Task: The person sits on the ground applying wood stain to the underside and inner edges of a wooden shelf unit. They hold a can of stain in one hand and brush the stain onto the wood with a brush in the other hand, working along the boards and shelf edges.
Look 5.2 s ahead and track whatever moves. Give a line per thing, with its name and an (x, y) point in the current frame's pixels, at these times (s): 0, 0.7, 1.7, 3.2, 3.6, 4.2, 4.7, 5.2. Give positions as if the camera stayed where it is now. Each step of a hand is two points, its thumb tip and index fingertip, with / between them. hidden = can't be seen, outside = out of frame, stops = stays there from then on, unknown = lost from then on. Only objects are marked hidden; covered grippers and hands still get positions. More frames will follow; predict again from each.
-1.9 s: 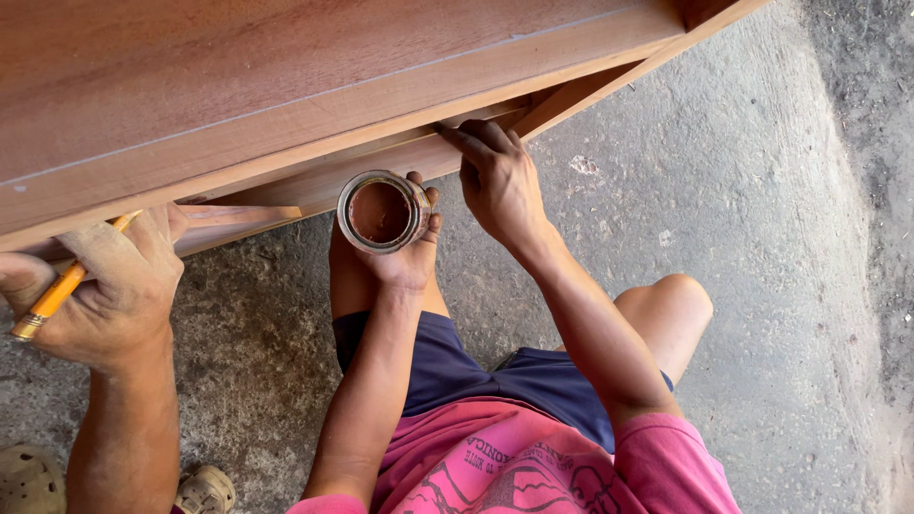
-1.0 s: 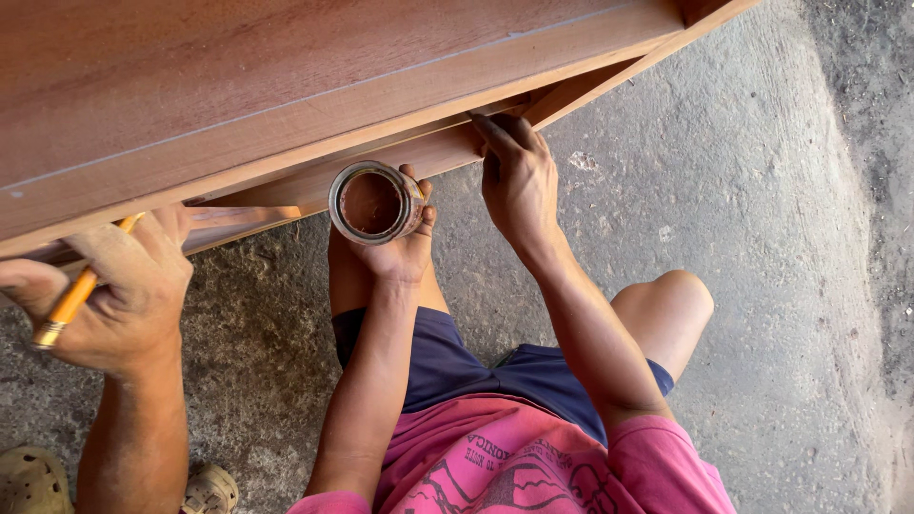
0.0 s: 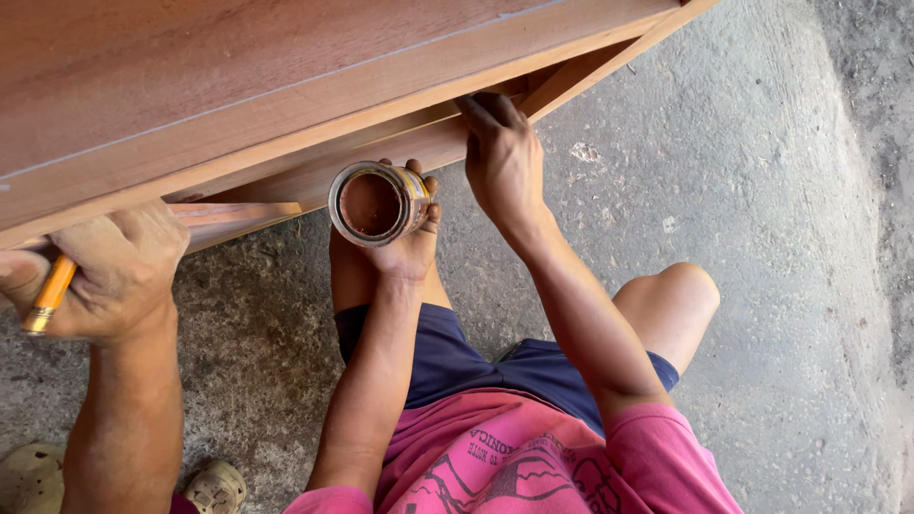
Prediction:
small metal can of wood stain: (374, 203) (446, 211) (529, 210) (532, 230) stops
knife with dark handle: (471, 110) (560, 228) (538, 190) (491, 173) (503, 149) (481, 152) (523, 174) (458, 163)
round metal can lid: hidden hidden (472, 198) (543, 210) (540, 215) (536, 224) (532, 231) (532, 231)
left hand: (344, 202)/(386, 162) (433, 195)/(476, 196) (479, 175)/(441, 171) (557, 231)/(558, 192) (562, 213)/(542, 188) (567, 217)/(562, 203) (531, 192)/(534, 196) (468, 186)/(486, 172)
right hand: (472, 135)/(450, 97) (509, 252)/(563, 174) (499, 219)/(576, 164) (506, 208)/(505, 171) (521, 180)/(520, 149) (504, 183)/(501, 154) (542, 207)/(545, 185) (587, 167)/(653, 101)

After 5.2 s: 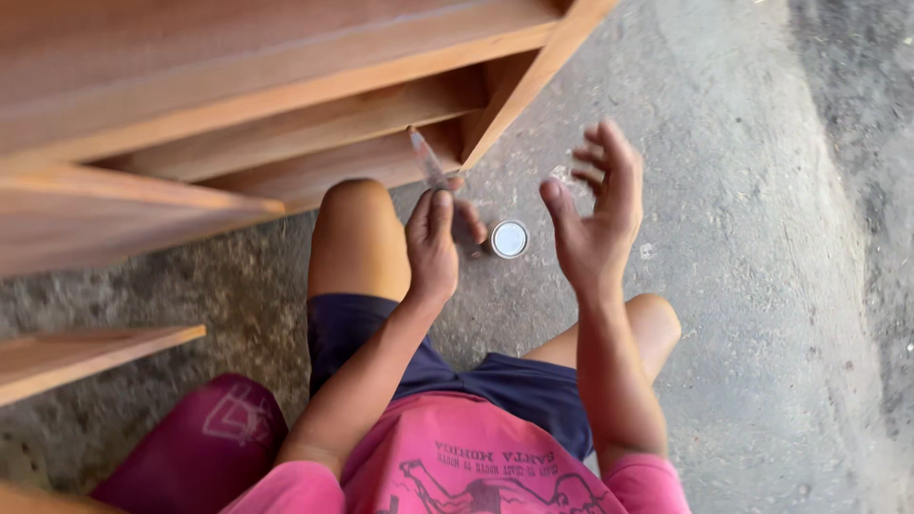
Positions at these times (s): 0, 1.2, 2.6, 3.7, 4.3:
knife with dark handle: (436, 174) (387, 194) (436, 173) (407, 175) (405, 170)
left hand: (443, 196)/(463, 185) (398, 202)/(390, 171) (436, 179)/(442, 156) (402, 175)/(403, 144) (400, 171)/(403, 142)
right hand: (547, 183)/(605, 124) (439, 85)/outside (445, 54)/outside (455, 56)/outside (465, 54)/outside

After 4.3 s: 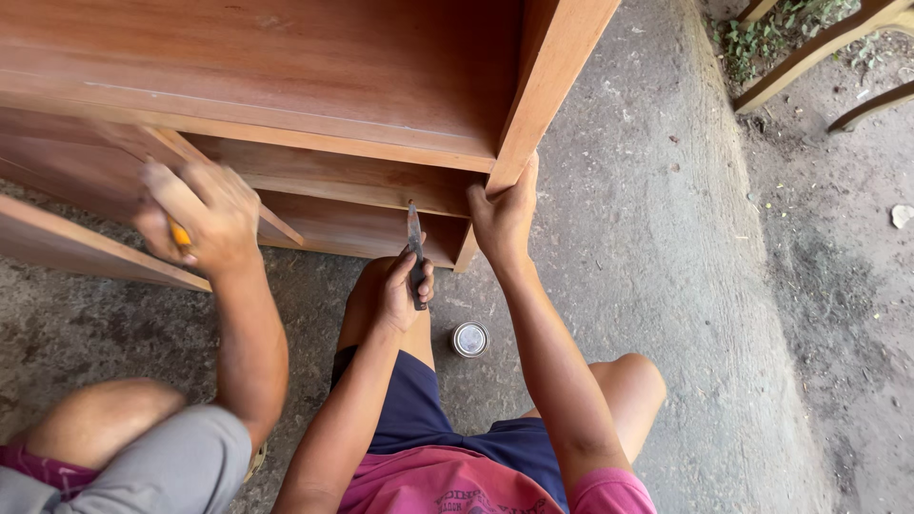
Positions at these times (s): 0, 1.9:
right hand: (480, 185)/(513, 138) (506, 273)/(572, 229)

